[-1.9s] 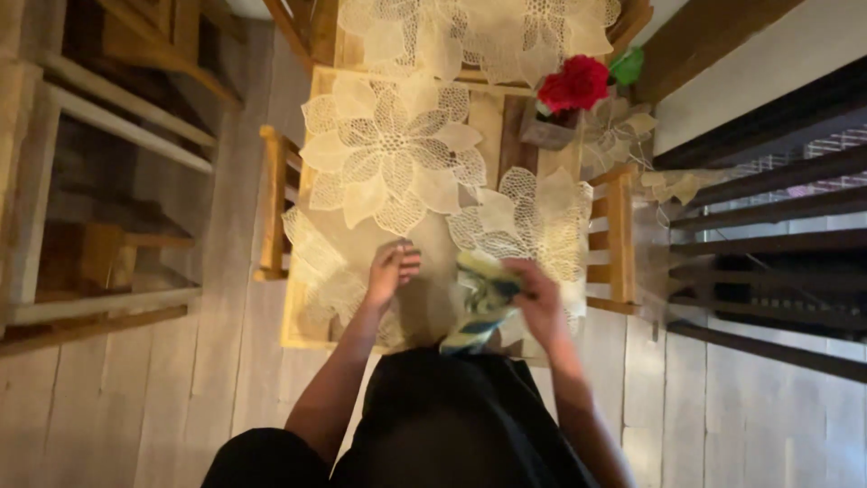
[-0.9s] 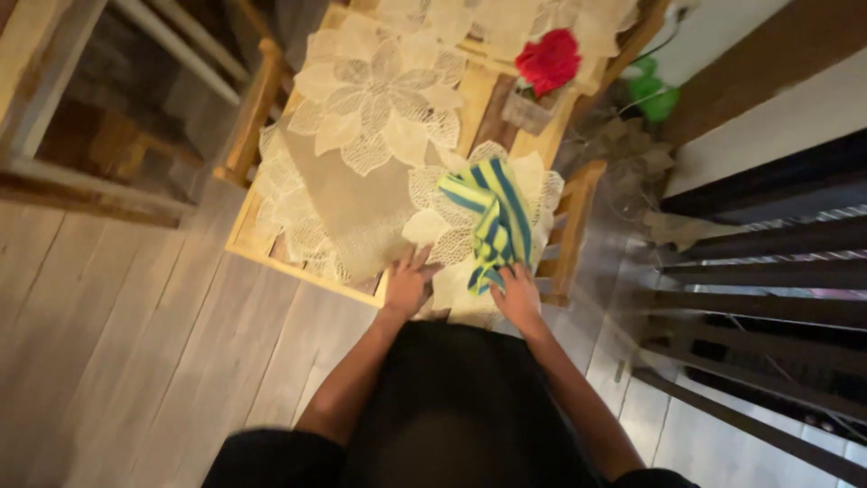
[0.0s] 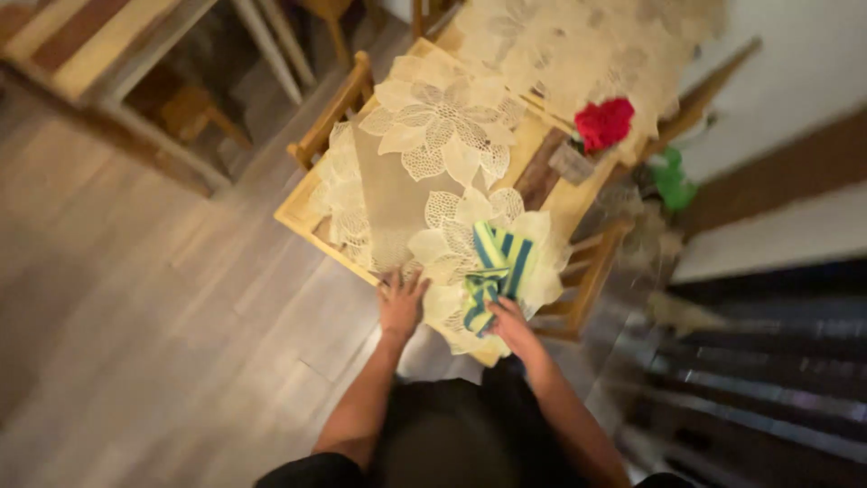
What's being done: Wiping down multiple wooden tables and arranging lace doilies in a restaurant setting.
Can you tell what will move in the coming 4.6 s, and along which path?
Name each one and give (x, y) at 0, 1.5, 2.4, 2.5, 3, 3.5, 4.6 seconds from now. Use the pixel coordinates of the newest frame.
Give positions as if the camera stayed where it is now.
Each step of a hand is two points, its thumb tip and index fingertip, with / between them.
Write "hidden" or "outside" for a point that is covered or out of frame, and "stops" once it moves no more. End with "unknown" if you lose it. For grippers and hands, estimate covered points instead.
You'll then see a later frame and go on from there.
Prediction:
green and blue striped cloth: (494, 275) (490, 317) (471, 315) (504, 300) (459, 375) (545, 283) (460, 267)
flower-shaped lace doily: (485, 268) (513, 301) (430, 337) (432, 343) (470, 339) (523, 346) (449, 322)
left hand: (418, 298)/(429, 278) (450, 330)/(436, 297) (446, 355)/(417, 314) (444, 357)/(415, 314) (441, 352)/(418, 308) (454, 352)/(433, 314) (461, 372)/(429, 324)
right hand: (488, 304)/(483, 299) (493, 339)/(487, 331) (490, 321)/(481, 312) (516, 310)/(514, 302) (469, 385)/(469, 372) (555, 301)/(559, 296) (452, 292)/(447, 261)

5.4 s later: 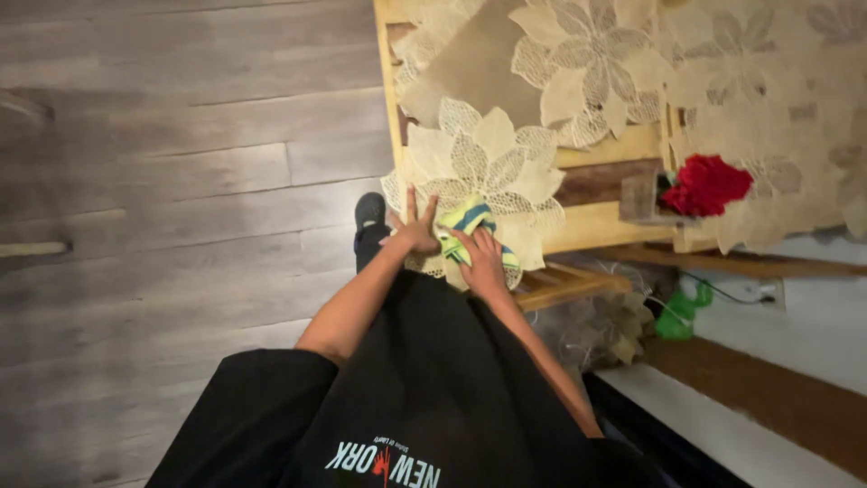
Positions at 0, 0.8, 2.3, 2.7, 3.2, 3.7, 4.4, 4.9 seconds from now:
green and blue striped cloth: (470, 230) (488, 257) (470, 252) (478, 270) (475, 296) (490, 376) (514, 394) (597, 284)
flower-shaped lace doily: (473, 194) (487, 216) (495, 252) (496, 261) (491, 264) (498, 270) (511, 302) (542, 280)
left hand: (441, 249)/(435, 197) (441, 268)/(435, 218) (430, 284)/(423, 277) (431, 283)/(426, 275) (430, 285)/(425, 278) (445, 337)/(464, 314) (485, 351)/(498, 342) (476, 233)/(487, 222)
right hand: (463, 267)/(455, 231) (466, 284)/(466, 252) (456, 280)/(446, 250) (447, 290)/(447, 265) (443, 314)/(445, 287) (484, 373)/(489, 355) (528, 384)/(535, 367) (575, 294)/(612, 273)

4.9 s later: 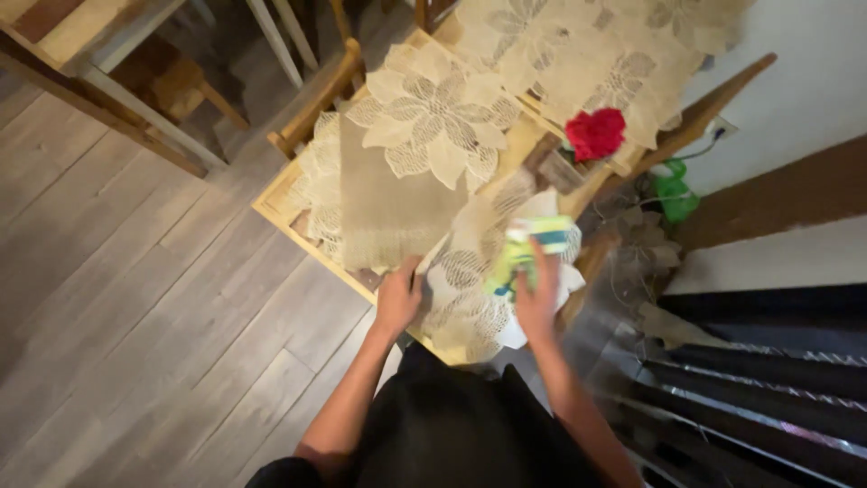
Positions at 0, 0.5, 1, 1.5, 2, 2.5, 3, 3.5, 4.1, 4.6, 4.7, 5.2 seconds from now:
green and blue striped cloth: (526, 253) (454, 253) (486, 271) (555, 246) (494, 261) (516, 251) (491, 254) (543, 228) (541, 219) (539, 211) (508, 247) (489, 260)
flower-shaped lace doily: (490, 275) (474, 277) (487, 265) (461, 273) (445, 256) (464, 255) (482, 253) (480, 273) (507, 237) (453, 235) (459, 234) (475, 227)
left hand: (420, 272)/(424, 259) (399, 289)/(396, 287) (415, 271)/(410, 276) (404, 268)/(399, 272) (418, 290)/(401, 280) (436, 290)/(425, 277) (448, 282)/(442, 267) (444, 281)/(444, 278) (461, 234)/(466, 213) (431, 312)/(435, 286) (443, 318)/(446, 288) (458, 328)/(454, 297)
right hand: (518, 271)/(530, 239) (461, 281)/(437, 276) (474, 301)/(461, 286) (532, 282)/(529, 251) (490, 302)/(465, 288) (494, 283)/(489, 245) (482, 293)/(460, 268) (516, 250)/(521, 214) (520, 223)/(524, 201) (526, 229)/(535, 206) (493, 266)/(491, 240) (480, 298)/(462, 266)

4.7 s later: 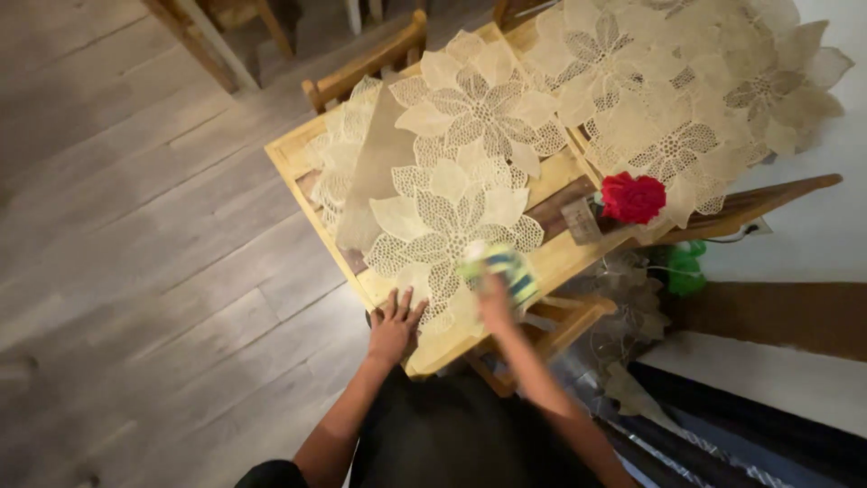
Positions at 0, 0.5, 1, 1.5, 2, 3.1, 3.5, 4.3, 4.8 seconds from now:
green and blue striped cloth: (499, 274) (473, 288) (505, 352) (510, 307) (462, 330) (588, 166) (612, 135) (520, 140) (546, 148)
flower-shaped lace doily: (454, 241) (471, 239) (445, 255) (434, 203) (434, 203) (434, 203) (434, 203) (505, 93) (528, 97)
red rose in a square pot: (618, 206) (618, 206) (618, 206) (618, 206) (618, 206) (665, 83) (688, 98) (745, 26) (745, 26)
left hand: (414, 329)/(424, 300) (425, 347)/(429, 313) (444, 333)/(439, 313) (506, 335)/(487, 301) (443, 334)/(444, 327) (583, 167)/(574, 155) (608, 144)/(600, 119) (505, 154)/(500, 144) (544, 154)/(538, 155)
right hand: (477, 289)/(483, 262) (454, 324)/(444, 288) (502, 347)/(513, 320) (518, 340)/(533, 302) (569, 312)/(565, 293) (627, 135)/(631, 124) (630, 136)/(640, 124) (574, 106)/(576, 108) (599, 93)/(594, 81)

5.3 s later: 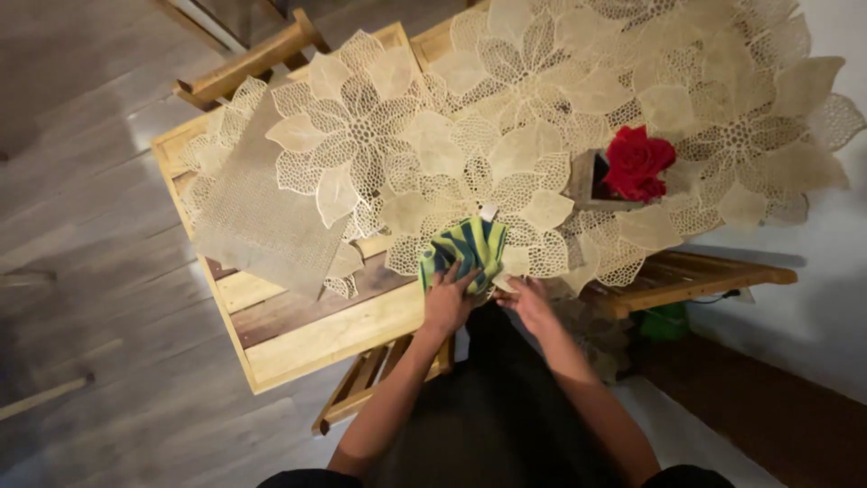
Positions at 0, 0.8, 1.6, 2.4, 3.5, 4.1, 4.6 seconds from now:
green and blue striped cloth: (463, 255) (381, 313) (299, 385) outside (163, 412) (135, 328) (96, 259)
flower-shaped lace doily: (477, 206) (540, 214) stops
left hand: (468, 300)/(480, 269) (372, 323)/(367, 306) (286, 386)/(300, 372) outside (104, 472)/(119, 454) (69, 356)/(89, 348) outside
right hand: (509, 279)/(507, 274) (433, 296)/(432, 283) (322, 411)/(305, 363) outside (158, 409)/(164, 393) (130, 328)/(145, 312) (93, 272)/(110, 259)

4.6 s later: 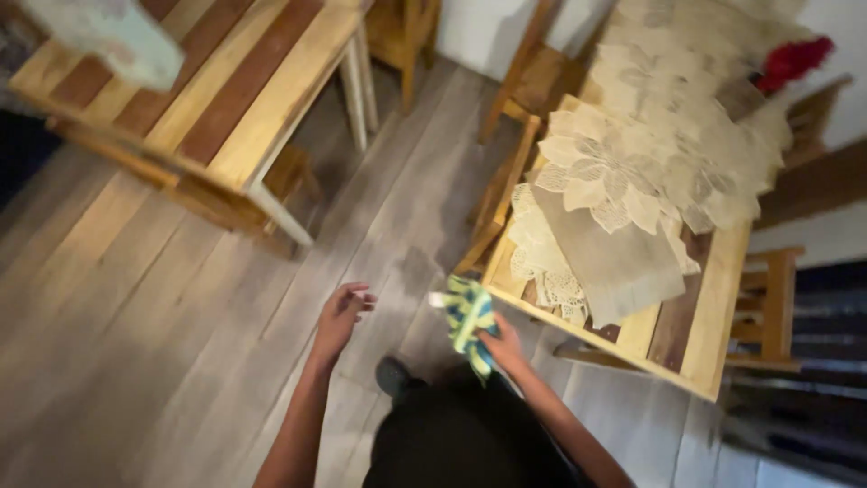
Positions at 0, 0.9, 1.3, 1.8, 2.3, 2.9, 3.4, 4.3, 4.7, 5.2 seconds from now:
green and blue striped cloth: (469, 319) (521, 267) (586, 334) (601, 386) (592, 350) (655, 291) (652, 286) (731, 325) (788, 306) (829, 178)
beige rectangular placemat: (614, 260) (614, 260) (614, 260) (614, 260) (614, 260) (614, 260) (592, 247) (674, 258) (689, 265) (776, 131)
left hand: (362, 300)/(368, 292) (417, 263)/(424, 255) (536, 329)/(537, 323) (595, 418)/(595, 397) (614, 374)/(606, 359) (580, 255)/(568, 249) (604, 260)/(596, 257) (678, 244)/(718, 234) (760, 210)/(808, 203) (775, 90)/(842, 64)
right hand: (478, 330)/(479, 314) (529, 268)/(530, 260) (602, 328)/(591, 324) (615, 383)/(595, 389) (610, 372)/(595, 366) (666, 281)/(661, 283) (666, 278)/(650, 275) (751, 326)/(732, 324) (806, 309)/(796, 298) (841, 189)/(841, 179)

